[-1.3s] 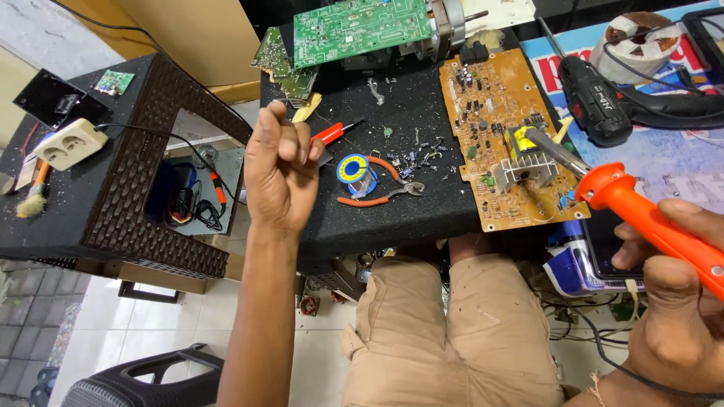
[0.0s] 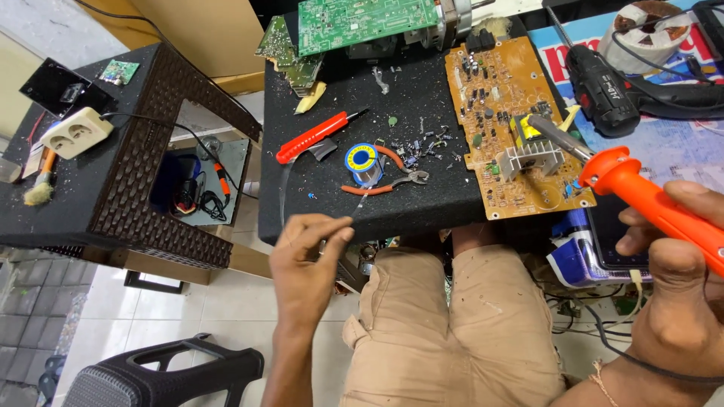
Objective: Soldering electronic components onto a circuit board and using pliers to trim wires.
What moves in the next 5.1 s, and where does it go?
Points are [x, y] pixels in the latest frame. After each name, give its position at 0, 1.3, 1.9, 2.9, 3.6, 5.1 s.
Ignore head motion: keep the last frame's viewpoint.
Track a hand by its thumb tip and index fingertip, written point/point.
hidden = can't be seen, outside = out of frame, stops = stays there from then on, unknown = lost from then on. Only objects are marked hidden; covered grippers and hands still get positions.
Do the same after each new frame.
orange soldering iron: [636, 192] [635, 190] [636, 195] [627, 192] [651, 190] [704, 207]
strand of silver solder wire: [358, 209] [320, 224] [321, 212] [330, 194] [344, 86] [395, 227]
left hand: [348, 229]/[348, 216] [279, 205]/[286, 202] [359, 126]/[354, 141] [347, 122]/[351, 104] [280, 92]/[272, 89] [475, 284]/[471, 281]
right hand: [674, 246]/[683, 187] [685, 235]/[679, 188] [677, 246]/[687, 188] [663, 243]/[676, 186] [696, 237]/[701, 187] outside

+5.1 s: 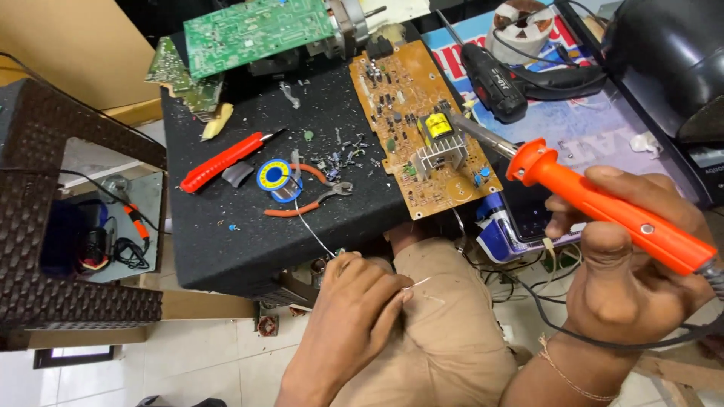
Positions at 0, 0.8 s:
orange soldering iron: [577, 190] [599, 176]
left hand: [410, 292]/[407, 289] [498, 247]/[514, 237]
right hand: [599, 223]/[608, 177] [638, 218]/[643, 170]

